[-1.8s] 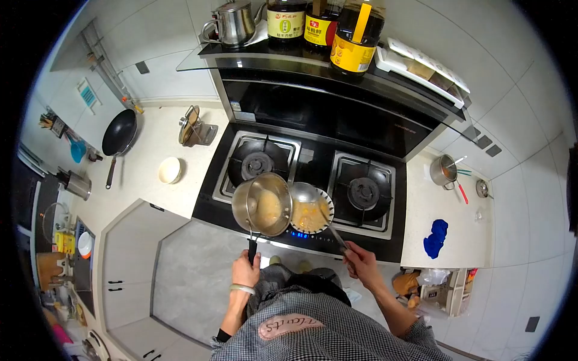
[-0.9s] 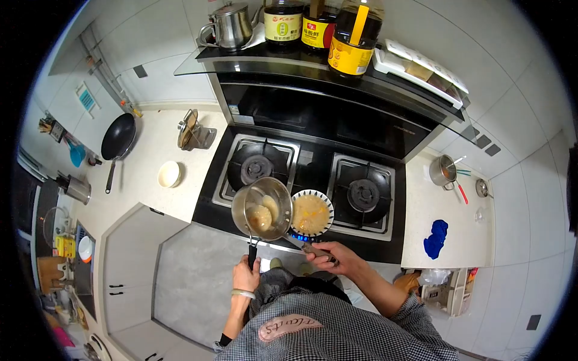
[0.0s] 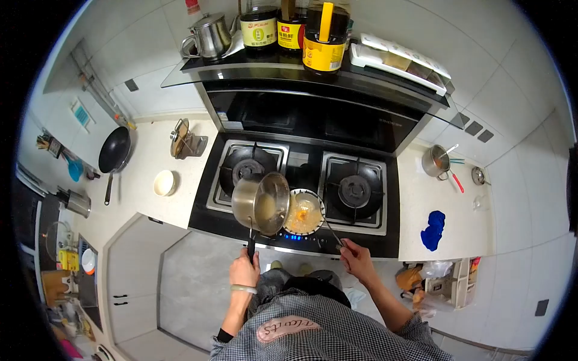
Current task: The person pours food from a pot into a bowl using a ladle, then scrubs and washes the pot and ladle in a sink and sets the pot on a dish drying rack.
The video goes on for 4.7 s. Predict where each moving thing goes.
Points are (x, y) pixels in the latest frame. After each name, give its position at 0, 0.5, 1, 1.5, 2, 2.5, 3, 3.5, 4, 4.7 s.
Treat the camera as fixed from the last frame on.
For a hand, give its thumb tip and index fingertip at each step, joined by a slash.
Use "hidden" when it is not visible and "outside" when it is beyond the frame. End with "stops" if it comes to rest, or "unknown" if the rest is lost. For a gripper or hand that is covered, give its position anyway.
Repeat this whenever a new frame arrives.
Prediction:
steel saucepan with black handle: (260, 204) (275, 199) (287, 198) (290, 195) (284, 196) (279, 194) (270, 196) (166, 254) (97, 305) (73, 305)
steel ladle with brown handle: (323, 223) (317, 224) (307, 225) (320, 234) (330, 237) (335, 234) (309, 220) (176, 271) (99, 312) (72, 305)
left hand: (256, 254)/(249, 258) (264, 254)/(257, 255) (269, 256)/(262, 254) (273, 255)/(265, 250) (271, 254)/(262, 250) (278, 252)/(271, 253) (278, 251)/(279, 258) (193, 304)/(202, 310) (120, 328)/(127, 332) (81, 317)/(88, 319)
right hand: (343, 249)/(340, 245) (340, 258)/(340, 244) (326, 253)/(323, 240) (344, 268)/(343, 258) (355, 274)/(354, 263) (354, 263)/(347, 255) (347, 261)/(336, 256) (200, 284)/(198, 285) (105, 311)/(108, 314) (73, 300)/(75, 303)

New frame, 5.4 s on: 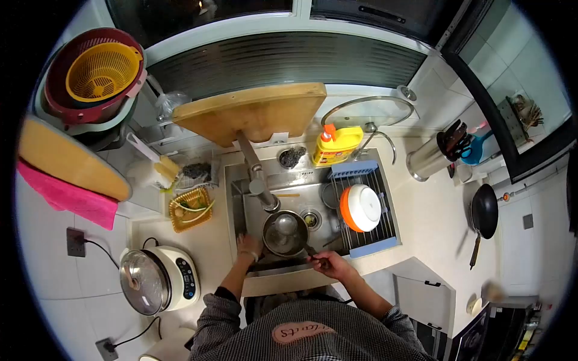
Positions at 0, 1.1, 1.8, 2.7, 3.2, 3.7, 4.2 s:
steel saucepan with black handle: (284, 234) (280, 232) (287, 231) (264, 223) (276, 226) stops
steel ladle with brown handle: (301, 244) (303, 243) (302, 234) (292, 242) (292, 242) (294, 232) (299, 242)
left hand: (259, 237)/(253, 231) (283, 185)/(280, 192) (269, 252)/(260, 256) (255, 244)/(248, 244) (263, 247)/(255, 253) (265, 250)/(258, 257) (265, 249)/(259, 257)
right hand: (317, 254)/(311, 256) (313, 263)/(311, 250) (326, 258)/(324, 248) (314, 257)/(312, 249) (305, 253)/(306, 251) (301, 245)/(304, 240) (313, 259)/(315, 254)

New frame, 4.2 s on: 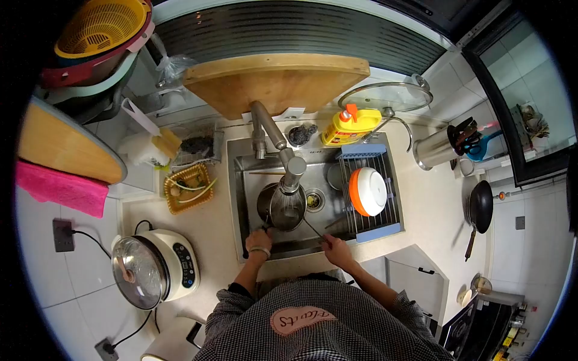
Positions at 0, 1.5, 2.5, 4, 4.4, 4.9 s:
steel saucepan with black handle: (281, 207) (287, 211) (262, 181) (304, 208) stops
steel ladle with brown handle: (308, 225) (308, 218) (311, 238) (308, 224) stops
dark gray scrubbing cloth: (197, 145) (197, 145) (197, 145) (197, 144) (210, 139) (285, 196)
left hand: (271, 232)/(263, 240) (272, 235)/(266, 244) (250, 220)/(246, 219) (208, 157)/(204, 138) (220, 146)/(218, 133) (288, 191)/(287, 190)
right hand: (323, 243)/(324, 238) (319, 232)/(317, 227) (334, 263)/(330, 249) (326, 258)/(326, 246) stops

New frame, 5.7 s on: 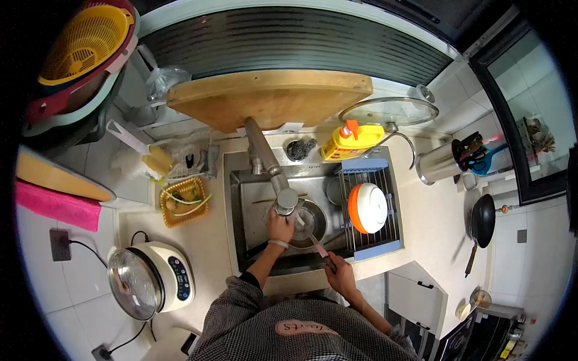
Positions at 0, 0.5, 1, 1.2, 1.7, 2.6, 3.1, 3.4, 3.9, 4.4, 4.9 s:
steel ladle with brown handle: (312, 238) (308, 242) (312, 236) (309, 235) (311, 242) (307, 249) (317, 236) (314, 240) (315, 238) (310, 236) (315, 237)
dark gray scrubbing cloth: (285, 215) (297, 217) (300, 219) (301, 220) (303, 221) hidden hidden hidden hidden hidden hidden
left hand: (291, 213)/(287, 206) (301, 217)/(299, 212) (301, 213)/(298, 200) (288, 204)/(284, 198) (297, 217)/(295, 222) (291, 217)/(291, 211) (314, 236)/(313, 229) (302, 223)/(302, 219) (319, 239)/(321, 234) (288, 204)/(284, 204) (286, 206)/(285, 204)
right hand: (327, 267)/(329, 254) (318, 264)/(320, 254) (331, 250)/(322, 256) (332, 254)/(322, 265) (325, 263)/(319, 276) (319, 259)/(316, 272) (330, 241)/(327, 253) (328, 244)/(327, 256) (326, 241)/(325, 255) (328, 264)/(336, 261) (333, 266)/(342, 264)

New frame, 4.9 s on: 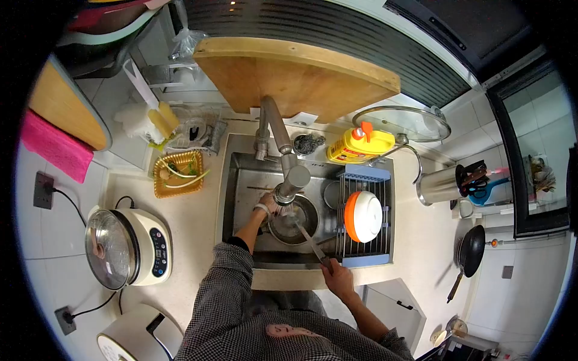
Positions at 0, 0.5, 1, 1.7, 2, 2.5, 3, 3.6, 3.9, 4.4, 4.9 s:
steel saucepan with black handle: (294, 220) (294, 220) (294, 220) (294, 220) (294, 220) (290, 204) (282, 216) (280, 220) (280, 217) (278, 219) (273, 223)
steel ladle with brown handle: (306, 236) (283, 225) (346, 227) (379, 228) stops
dark gray scrubbing cloth: hidden (245, 202) (272, 171) (257, 193) (252, 205) (250, 199) (263, 219) (282, 235) (293, 210) hidden hidden
left hand: (282, 200)/(281, 197) (245, 198)/(244, 197) (277, 171)/(276, 165) (263, 193)/(260, 185) (254, 204)/(252, 199) (258, 202)/(253, 192) (266, 223)/(265, 217) (284, 238)/(280, 238) (298, 211)/(296, 210) (275, 216)/(272, 212) (268, 217)/(265, 215)
right hand: (322, 267)/(330, 268) (306, 245)/(302, 255) (352, 261)/(353, 264) (327, 245)/(328, 241) (263, 231)/(258, 233) (289, 237)/(289, 241) (303, 243)/(309, 243) (309, 243)/(313, 242) (306, 244)/(310, 244) (303, 243)/(305, 244) (301, 243)/(303, 244)

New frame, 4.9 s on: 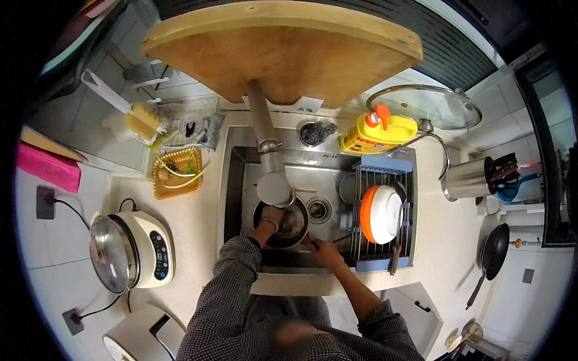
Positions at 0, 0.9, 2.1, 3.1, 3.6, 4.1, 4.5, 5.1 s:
left hand: (278, 214)/(275, 212) (276, 226)/(274, 222) (285, 208)/(283, 205) (274, 221)/(275, 217) (268, 239)/(271, 234) (279, 250)/(283, 244) (266, 222)/(269, 214) (269, 217)/(268, 212)

